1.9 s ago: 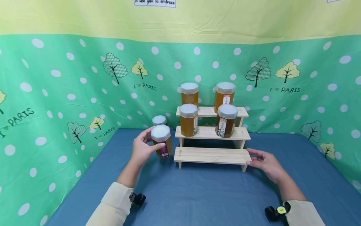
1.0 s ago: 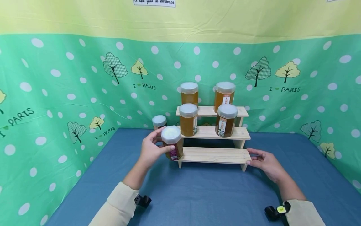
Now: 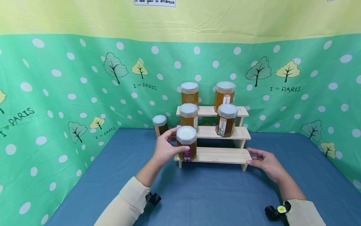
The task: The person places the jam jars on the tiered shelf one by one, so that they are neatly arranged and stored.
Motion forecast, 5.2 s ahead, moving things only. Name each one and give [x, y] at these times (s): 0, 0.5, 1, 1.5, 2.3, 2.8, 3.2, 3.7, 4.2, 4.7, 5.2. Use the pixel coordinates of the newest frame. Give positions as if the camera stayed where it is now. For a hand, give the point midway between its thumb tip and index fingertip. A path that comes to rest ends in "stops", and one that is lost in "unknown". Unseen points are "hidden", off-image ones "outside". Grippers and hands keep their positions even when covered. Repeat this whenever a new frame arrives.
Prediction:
jam jar with purple label: [187, 144] [196, 146] [205, 146] [214, 147] [223, 147] [228, 145] [230, 145] stops
left hand: [183, 136] [193, 138] [202, 138] [213, 139] [222, 140] [226, 139] [228, 139] [224, 143] [215, 144] [204, 146] [191, 146]

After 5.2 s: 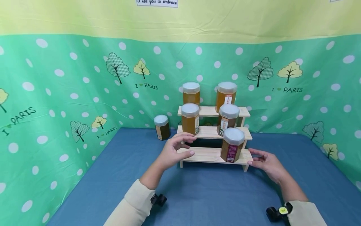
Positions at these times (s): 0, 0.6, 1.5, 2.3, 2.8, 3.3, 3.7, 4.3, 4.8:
left hand: [193, 146] [177, 142] [160, 136] [155, 129] [156, 124] [157, 124] [156, 122] [157, 123] [156, 126]

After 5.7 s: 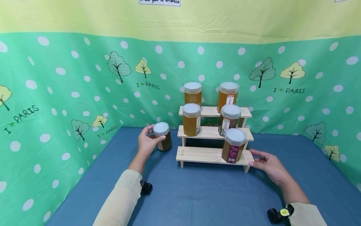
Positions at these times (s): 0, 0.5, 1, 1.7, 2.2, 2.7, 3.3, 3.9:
jam jar with pale label: [162, 136] [163, 138] [162, 139] [166, 141] [174, 143] [181, 143] [187, 144] [189, 143]
left hand: [156, 130] [157, 131] [156, 132] [161, 133] [168, 135] [176, 136] [183, 137] [185, 136]

